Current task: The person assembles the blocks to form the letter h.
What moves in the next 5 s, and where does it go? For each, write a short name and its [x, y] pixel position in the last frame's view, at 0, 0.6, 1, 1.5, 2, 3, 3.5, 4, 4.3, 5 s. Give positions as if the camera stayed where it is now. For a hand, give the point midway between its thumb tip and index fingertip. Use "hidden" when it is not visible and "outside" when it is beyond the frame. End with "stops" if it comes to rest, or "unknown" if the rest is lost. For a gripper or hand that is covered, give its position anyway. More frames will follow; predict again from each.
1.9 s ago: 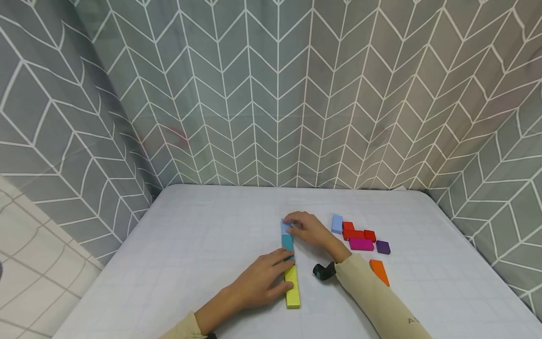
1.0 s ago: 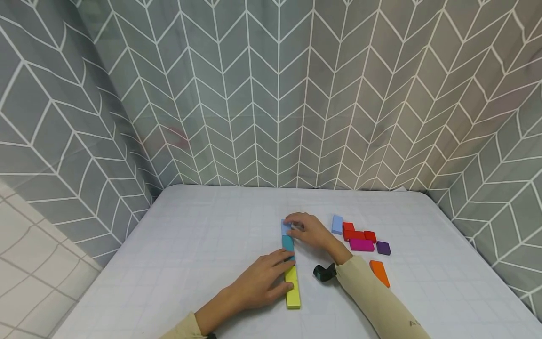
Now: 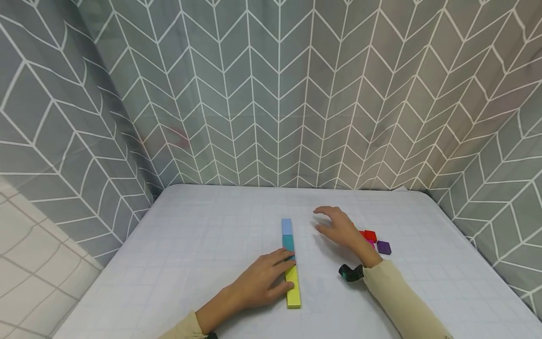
light blue rectangular block: [338, 224] [338, 224] [338, 224] [337, 224] [337, 222] [331, 216] [315, 211] [306, 208] [302, 207] [292, 205]
right hand: [315, 221] [332, 224] [335, 226] [337, 226] [337, 224] [329, 220] [314, 215] [304, 211] [300, 210] [289, 208]

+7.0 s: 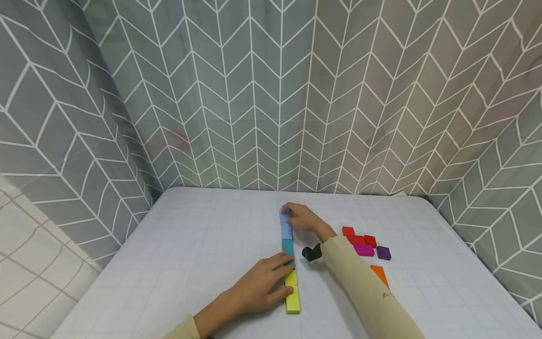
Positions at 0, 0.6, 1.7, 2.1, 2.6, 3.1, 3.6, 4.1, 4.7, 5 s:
right hand: [283, 217] [282, 216] [283, 216] [283, 216] [282, 216] [286, 215] [295, 216] [313, 217] [331, 221] [338, 222]

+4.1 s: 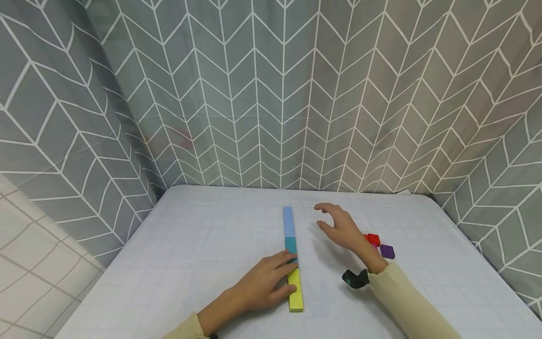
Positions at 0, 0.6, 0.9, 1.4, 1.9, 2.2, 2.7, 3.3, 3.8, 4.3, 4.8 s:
right hand: [316, 216] [335, 219] [342, 221] [349, 225] [354, 230] [357, 233] [361, 239] [366, 249] [366, 252] stops

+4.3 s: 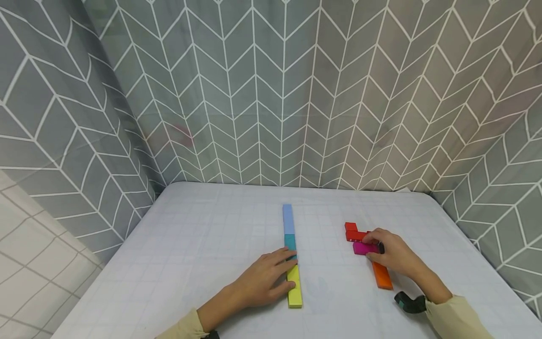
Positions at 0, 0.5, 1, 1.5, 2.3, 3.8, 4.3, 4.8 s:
right hand: [365, 254] [365, 254] [365, 254] [369, 251] [391, 244] [368, 245] [370, 242] [366, 233]

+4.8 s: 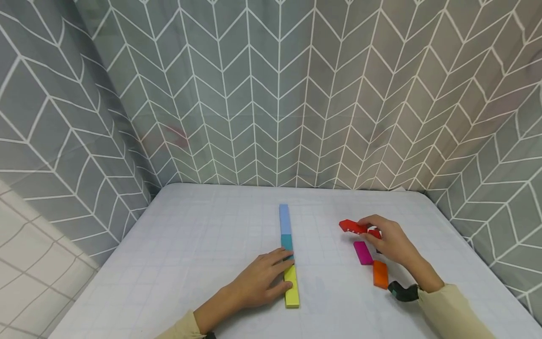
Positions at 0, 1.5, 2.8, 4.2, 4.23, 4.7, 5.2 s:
long red block with white dots: [357, 228] [304, 241] stops
right hand: [361, 233] [307, 242] [304, 244] [317, 230] [318, 230] [331, 231] [344, 231]

